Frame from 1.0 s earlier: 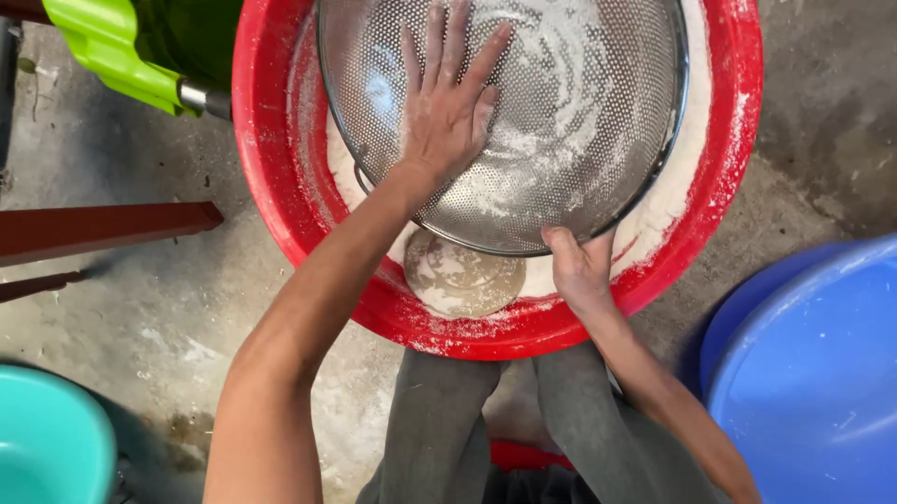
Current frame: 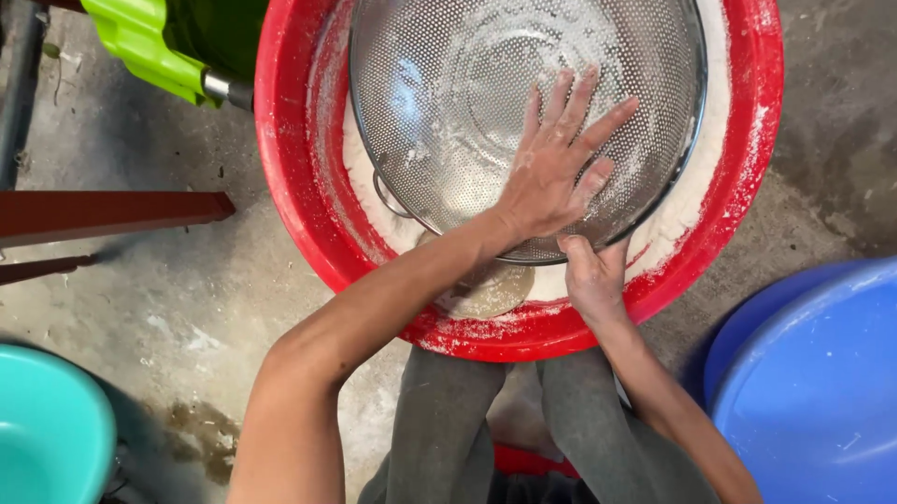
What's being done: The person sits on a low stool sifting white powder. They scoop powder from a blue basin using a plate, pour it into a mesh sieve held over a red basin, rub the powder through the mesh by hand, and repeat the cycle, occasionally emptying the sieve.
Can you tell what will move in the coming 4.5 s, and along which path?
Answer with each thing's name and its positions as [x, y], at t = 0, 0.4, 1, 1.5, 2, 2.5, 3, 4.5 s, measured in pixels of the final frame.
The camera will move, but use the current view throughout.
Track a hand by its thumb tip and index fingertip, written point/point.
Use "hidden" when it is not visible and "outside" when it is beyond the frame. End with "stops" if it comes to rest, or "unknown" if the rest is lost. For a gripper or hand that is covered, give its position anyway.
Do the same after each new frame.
round metal mesh sieve: [527, 95] [519, 89] [534, 87] [513, 111] [507, 107] [523, 91] [502, 102] [509, 131]
left hand: [598, 156]/[609, 100] [474, 72]/[477, 18] [500, 83]/[524, 30] [602, 78]/[607, 12] [578, 102]/[587, 37] [558, 77]/[553, 19] [514, 96]/[502, 44] [458, 302]/[484, 277]
right hand: [567, 239]/[582, 205] [565, 237]/[589, 202] [569, 240]/[582, 213] [563, 248]/[586, 206] [557, 244]/[576, 203] [560, 242]/[574, 209] [554, 244]/[561, 217] [567, 223]/[573, 210]

